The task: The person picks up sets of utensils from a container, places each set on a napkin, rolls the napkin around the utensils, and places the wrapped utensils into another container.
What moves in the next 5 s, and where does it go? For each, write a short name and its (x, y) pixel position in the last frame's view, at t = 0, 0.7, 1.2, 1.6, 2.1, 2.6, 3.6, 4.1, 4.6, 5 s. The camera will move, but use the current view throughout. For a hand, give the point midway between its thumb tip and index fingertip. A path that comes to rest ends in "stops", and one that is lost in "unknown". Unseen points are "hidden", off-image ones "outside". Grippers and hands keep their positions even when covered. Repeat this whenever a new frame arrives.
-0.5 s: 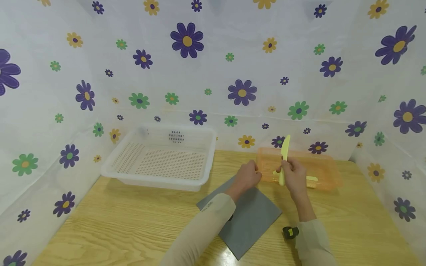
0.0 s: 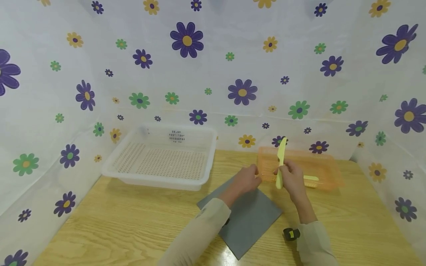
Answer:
yellow plastic knife: (280, 163) (274, 166) (273, 167) (266, 169) (256, 172) (251, 177) (245, 175) (244, 176) (242, 177) (240, 179)
left hand: (248, 173) (230, 186) (230, 191) (228, 191) (224, 193) (221, 196) stops
right hand: (268, 162) (263, 165) (260, 167) (255, 169) (245, 173) (242, 175) (236, 180) (237, 180) (235, 181) (233, 183)

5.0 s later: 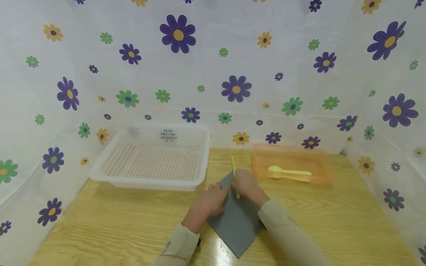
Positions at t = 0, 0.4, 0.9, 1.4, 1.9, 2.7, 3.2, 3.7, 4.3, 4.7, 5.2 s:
yellow plastic knife: (235, 177) (234, 182) (231, 185) stops
left hand: (217, 196) (218, 196) (217, 195) (215, 196) (215, 197) (214, 196) (215, 197) (215, 197) (215, 197) (216, 193) (236, 189)
right hand: (229, 181) (225, 184) (224, 189) (224, 188) (222, 189) (237, 191) (239, 200) (240, 202) (239, 201) (240, 196) (253, 185)

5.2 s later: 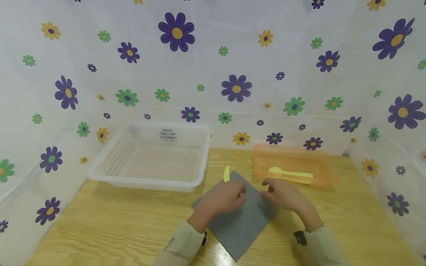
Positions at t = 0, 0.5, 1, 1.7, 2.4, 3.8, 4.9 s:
yellow plastic spoon: (291, 173) (291, 173) (291, 173) (291, 173) (290, 172) (287, 155) (285, 154)
left hand: (236, 191) (251, 179) (249, 167) (249, 164) (250, 165) (249, 166) (247, 168)
right hand: (252, 186) (262, 175) (272, 167) (279, 166) (279, 169) (274, 156) (269, 152)

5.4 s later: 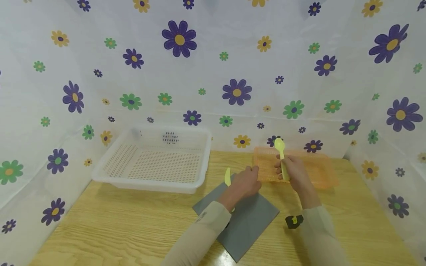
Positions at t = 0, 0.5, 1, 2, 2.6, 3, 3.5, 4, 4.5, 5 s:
yellow plastic spoon: (283, 160) (278, 163) (273, 166) (262, 173) (254, 175) (251, 176) (244, 179) stops
left hand: (248, 173) (247, 176) (236, 180) (216, 192) (212, 200) stops
right hand: (269, 156) (265, 161) (259, 164) (251, 170) (242, 174) (240, 174) (234, 178) stops

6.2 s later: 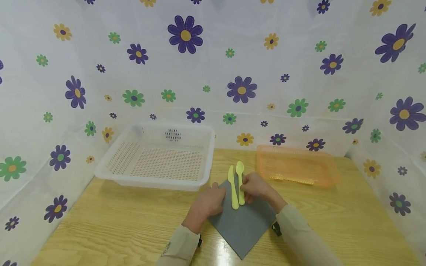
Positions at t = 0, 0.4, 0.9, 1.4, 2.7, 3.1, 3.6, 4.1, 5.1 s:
left hand: (214, 197) (214, 197) (214, 197) (215, 197) (215, 196) (215, 196) (215, 196) (215, 198) (222, 191)
right hand: (234, 186) (233, 188) (232, 189) (232, 188) (233, 187) (232, 189) (235, 190) (238, 192) (244, 192)

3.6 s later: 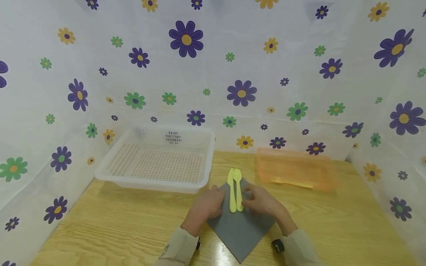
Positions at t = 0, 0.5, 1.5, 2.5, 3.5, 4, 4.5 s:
left hand: (215, 199) (215, 201) (221, 193) (252, 178) (255, 172) stops
right hand: (234, 192) (238, 195) (244, 195) (275, 171) (282, 171) stops

